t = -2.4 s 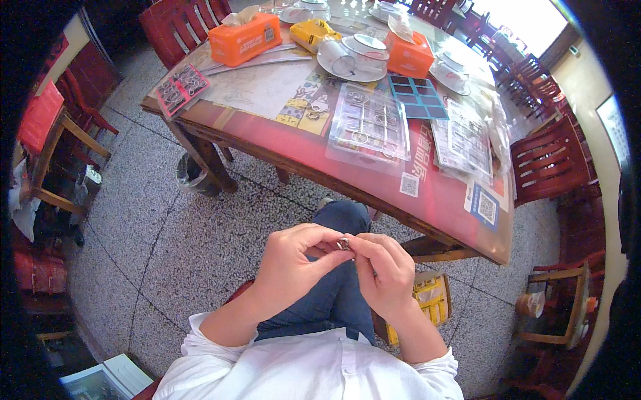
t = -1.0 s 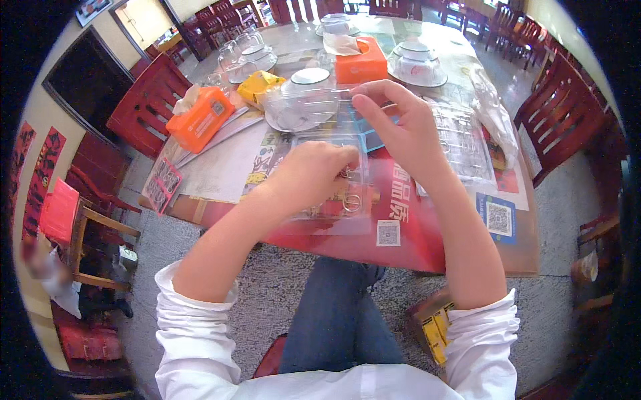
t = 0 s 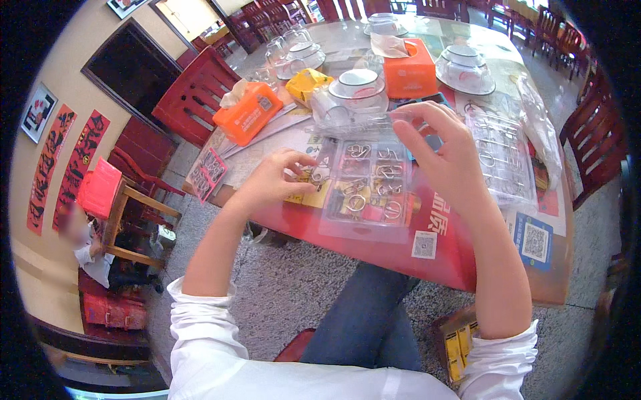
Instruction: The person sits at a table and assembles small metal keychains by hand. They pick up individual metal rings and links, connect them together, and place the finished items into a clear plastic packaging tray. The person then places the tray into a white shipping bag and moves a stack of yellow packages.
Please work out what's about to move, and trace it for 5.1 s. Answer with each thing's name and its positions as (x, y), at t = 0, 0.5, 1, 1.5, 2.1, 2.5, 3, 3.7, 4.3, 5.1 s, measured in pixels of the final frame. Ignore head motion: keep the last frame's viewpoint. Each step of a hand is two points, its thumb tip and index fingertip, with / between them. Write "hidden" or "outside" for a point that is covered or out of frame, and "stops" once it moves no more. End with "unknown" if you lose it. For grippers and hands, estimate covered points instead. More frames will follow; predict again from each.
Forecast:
looped metal wire puzzle: (317, 178) (320, 182) (283, 201) (332, 284) (355, 303) (356, 316) (353, 321) (358, 328) (351, 319) (351, 311)
left hand: (312, 186)/(313, 167) (317, 185)/(312, 181) (279, 194)/(282, 193) (322, 282)/(338, 280) (320, 300)/(332, 286) (329, 320)/(335, 307) (340, 332)/(331, 321) (337, 338)/(339, 328) (342, 326)/(332, 321) (334, 317)/(335, 315)
right hand: (401, 127)/(404, 117) (403, 135)/(406, 120) (361, 201)/(357, 178) (360, 281)/(360, 275) (372, 315)/(374, 300) (372, 319)/(375, 303) (363, 323)/(377, 315) (366, 326)/(380, 323) (360, 321)/(362, 295) (373, 317)/(372, 292)

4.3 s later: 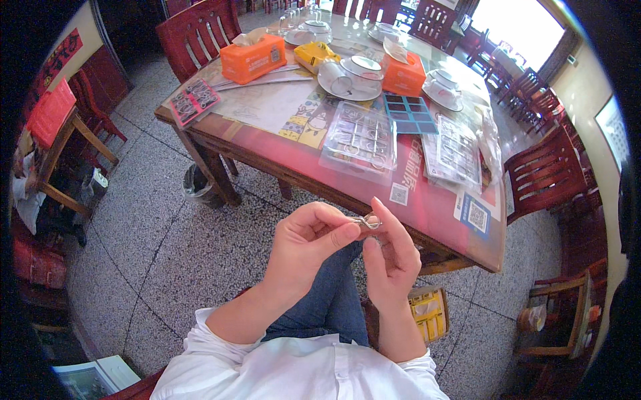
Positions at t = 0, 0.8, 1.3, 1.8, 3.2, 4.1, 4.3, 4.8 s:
looped metal wire puzzle: (367, 223) (364, 219) (359, 219) (366, 235) (340, 221) (354, 233) (357, 234) (358, 229)
left hand: (354, 233)/(347, 226) (348, 224)/(346, 224) (346, 226)/(343, 220) (355, 249)/(350, 239) (321, 210)/(326, 215) (332, 221)/(345, 223) (335, 224)/(347, 223) (343, 227)/(347, 222)
right hand: (364, 234)/(375, 204) (375, 230)/(377, 207) (366, 232)/(372, 211) (370, 242)/(377, 226) (401, 237)/(404, 233) (363, 243)/(370, 238) (367, 242)/(373, 235) (365, 239)/(372, 234)

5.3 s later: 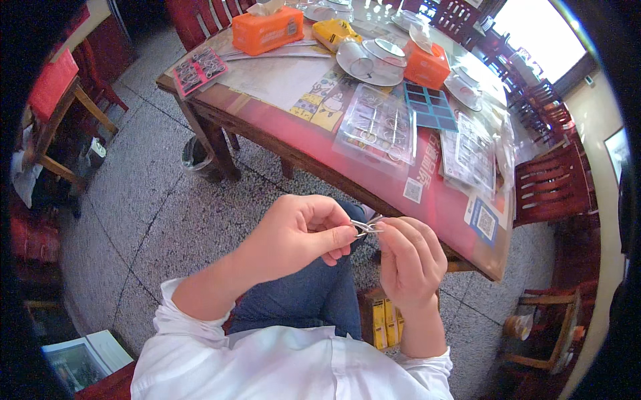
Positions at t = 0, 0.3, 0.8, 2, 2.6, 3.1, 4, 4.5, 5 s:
looped metal wire puzzle: (365, 229) (363, 243) (371, 222) (354, 206) (361, 206) (365, 207) (373, 225) (359, 205) (371, 169)
left hand: (354, 232)/(350, 237) (358, 242)/(353, 250) (370, 229)/(367, 236) (344, 219)/(342, 210) (347, 221)/(347, 213) (354, 224)/(347, 219) (359, 230)/(363, 232) (348, 218)/(344, 216) (359, 191)/(347, 184)
right hand: (384, 236)/(385, 226) (385, 247)/(386, 234) (389, 234)/(389, 230) (359, 228)/(366, 226) (370, 220)/(365, 219) (375, 221)/(374, 221) (373, 241)/(384, 241) (362, 226)/(371, 220) (372, 189)/(372, 162)

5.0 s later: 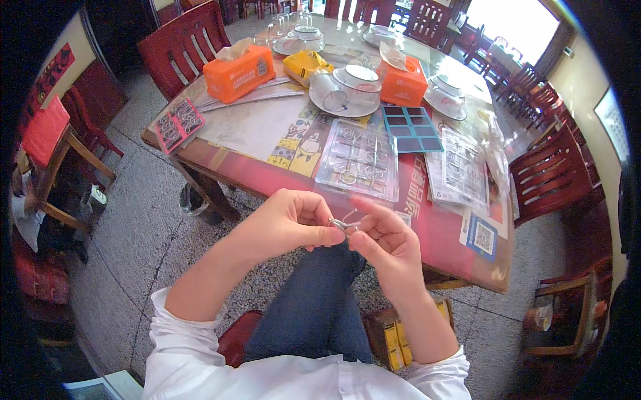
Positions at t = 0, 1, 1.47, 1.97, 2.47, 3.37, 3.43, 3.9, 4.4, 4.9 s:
looped metal wire puzzle: (346, 224) (299, 167) (349, 145) (368, 143) (368, 143) (368, 143) (368, 143) hidden hidden hidden
insert card with blue grid and white back: (412, 129) (412, 129) (412, 129) (412, 129) (425, 123) (284, 140) (294, 147) (340, 153) (347, 154) (355, 156)
left hand: (341, 240)/(330, 233) (286, 166)/(286, 164) (341, 145)/(331, 138) (352, 143)/(349, 131) (421, 159)/(426, 146) (251, 164)/(250, 153) (265, 169)/(266, 161) (336, 170)/(329, 157) (336, 165)/(334, 164) (341, 172)/(337, 196)
right hand: (354, 236)/(353, 207) (392, 189)/(396, 173) (407, 111)/(413, 105) (410, 109)/(411, 99) (405, 109)/(404, 106) (424, 106)/(416, 104) (420, 104)/(414, 101) (414, 108)/(410, 107) (413, 112)/(411, 111) (411, 116)/(409, 115)

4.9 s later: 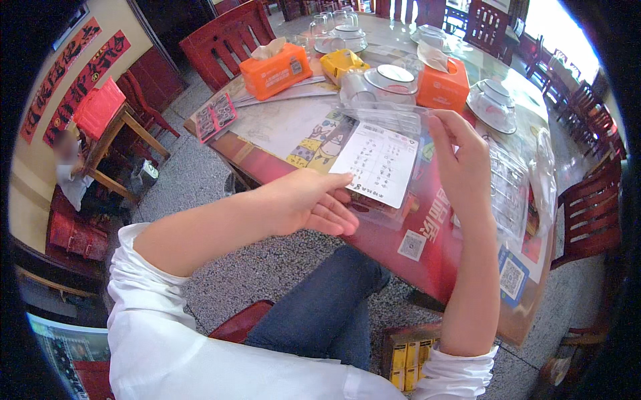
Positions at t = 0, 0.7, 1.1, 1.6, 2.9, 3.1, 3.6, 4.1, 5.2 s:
insert card with blue grid and white back: (375, 163) (376, 167) (377, 169) (376, 170) (385, 163) (386, 163) (379, 164) (381, 166) (387, 170)
left hand: (353, 179)/(349, 203) (347, 133)/(344, 128) (354, 143)/(352, 141) (366, 134)/(356, 138) (356, 161)/(348, 159) (366, 142)/(356, 146) (359, 152)/(346, 158) (351, 179)/(344, 179) (220, 123)/(219, 128)
right hand: (432, 121)/(433, 120) (415, 157)/(425, 143) (412, 158)/(422, 148) (410, 163)/(421, 149) (421, 150)/(429, 162) (418, 151)/(424, 160) (410, 175)/(418, 185) (403, 199)/(408, 206) (406, 201)/(414, 210)

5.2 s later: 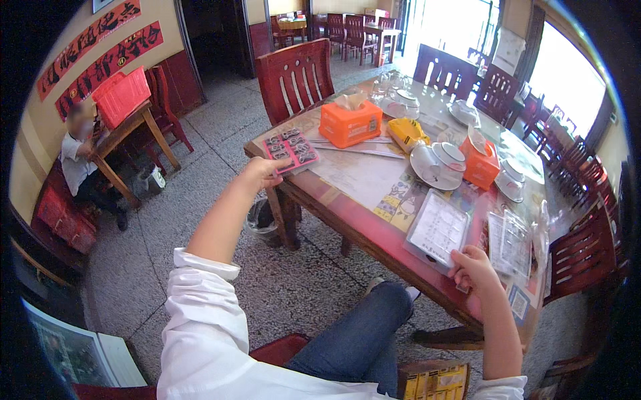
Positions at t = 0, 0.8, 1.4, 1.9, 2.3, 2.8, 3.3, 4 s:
clear hinged plastic puzzle tray: (439, 231) (449, 243) (460, 238) (447, 245) (453, 248) stops
insert card with blue grid and white back: (440, 228) (442, 236) (449, 231) (437, 237) (443, 242) (441, 241) (441, 241) hidden
pink pack of metal puzzles: (290, 151) (380, 189) (395, 189) (426, 252) (432, 258) hidden hidden hidden
clear plastic puzzle tray: (515, 243) (515, 243) (515, 243) (515, 243) (515, 243) (510, 241) (467, 232) (458, 243)
left hand: (287, 157)/(280, 161) (355, 212)/(359, 195) (372, 203)/(371, 186) (407, 214)/(418, 212) (409, 221)/(423, 218) (412, 226)/(422, 220) (413, 223)/(410, 211) (459, 246)/(462, 216)
right hand: (453, 252)/(457, 259) (461, 254)/(461, 253) (464, 258)/(462, 241) (468, 248)/(454, 245) (472, 250)/(461, 248) (523, 259)/(519, 266) (498, 245)/(495, 248) (512, 254)/(515, 259)

